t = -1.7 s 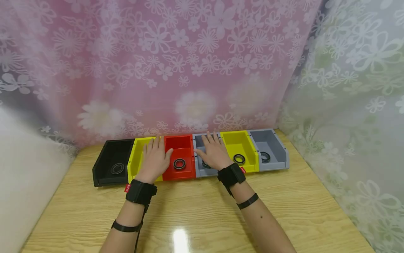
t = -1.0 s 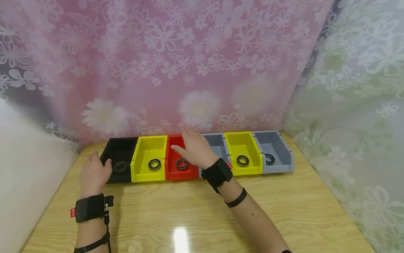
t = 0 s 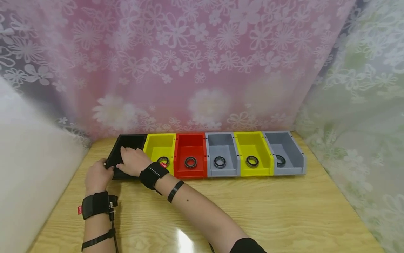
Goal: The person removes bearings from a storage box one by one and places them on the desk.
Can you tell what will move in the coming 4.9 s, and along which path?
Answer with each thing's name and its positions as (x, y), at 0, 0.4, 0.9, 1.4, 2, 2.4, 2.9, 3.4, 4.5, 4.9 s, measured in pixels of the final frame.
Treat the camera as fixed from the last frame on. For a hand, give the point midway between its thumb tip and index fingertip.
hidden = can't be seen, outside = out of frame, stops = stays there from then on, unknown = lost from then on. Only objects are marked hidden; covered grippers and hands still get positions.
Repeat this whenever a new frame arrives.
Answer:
black and silver ring bearing: hidden hidden hidden hidden hidden hidden (120, 154) (120, 146) (123, 200) (121, 202)
right hand: (123, 156) (126, 163) (129, 167) (128, 168) (126, 165) (126, 158) (123, 154) (121, 147) (129, 202) (127, 203)

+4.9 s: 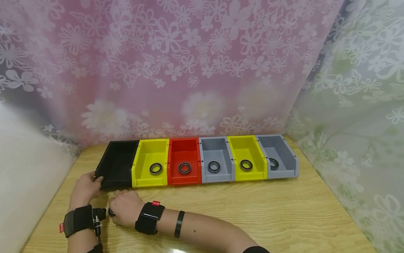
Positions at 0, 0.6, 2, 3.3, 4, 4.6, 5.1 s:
left hand: (102, 174) (103, 175) (103, 176) (136, 165) stops
right hand: (119, 213) (116, 212) (148, 156) (160, 153) (152, 168) (154, 172) (155, 170)

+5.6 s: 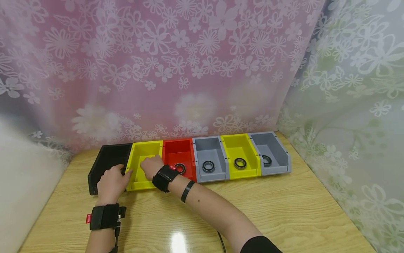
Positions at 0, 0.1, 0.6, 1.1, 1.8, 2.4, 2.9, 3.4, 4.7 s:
black and silver ring bearing: hidden hidden (145, 172) (142, 168) (139, 172) (141, 200) (142, 209) (141, 211) (145, 211)
right hand: (149, 173) (149, 173) (149, 172) (146, 171) (145, 176) (148, 203) (149, 211) (148, 213) (148, 209)

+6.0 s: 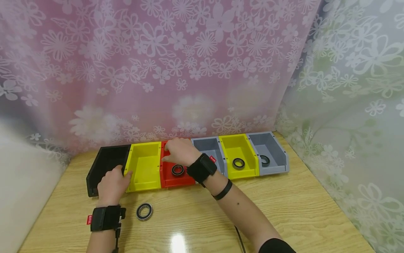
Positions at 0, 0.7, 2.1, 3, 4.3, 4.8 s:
left hand: (129, 170) (143, 162) (163, 176) stops
right hand: (169, 161) (182, 156) (177, 161) (177, 170) (177, 172) (175, 173)

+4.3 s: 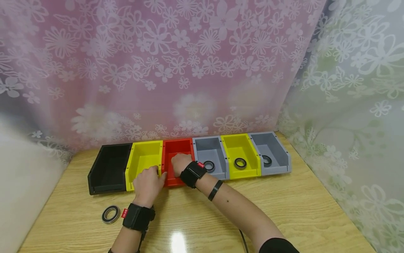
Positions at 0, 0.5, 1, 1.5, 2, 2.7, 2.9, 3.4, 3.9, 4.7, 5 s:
black and silver ring bearing: hidden hidden (171, 163) (175, 169) (178, 189) (177, 203) (177, 204) (176, 205) (177, 205) (182, 205) (182, 205)
right hand: (179, 171) (177, 172) (175, 168) (179, 174) (183, 194) (182, 206) (181, 206) (180, 206) (181, 206) (184, 199) (179, 187)

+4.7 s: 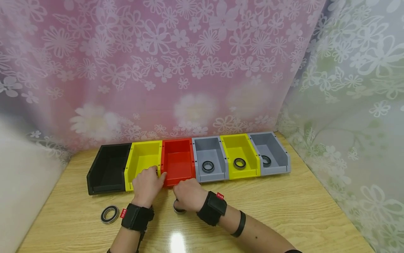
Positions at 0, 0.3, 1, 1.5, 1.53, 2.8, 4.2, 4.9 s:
left hand: (165, 175) (164, 175) (165, 176) (164, 174) (165, 173) (199, 164) (200, 169) (200, 169)
right hand: (183, 200) (179, 188) (187, 157) (197, 147) (197, 147) (209, 138) (206, 155) (206, 160)

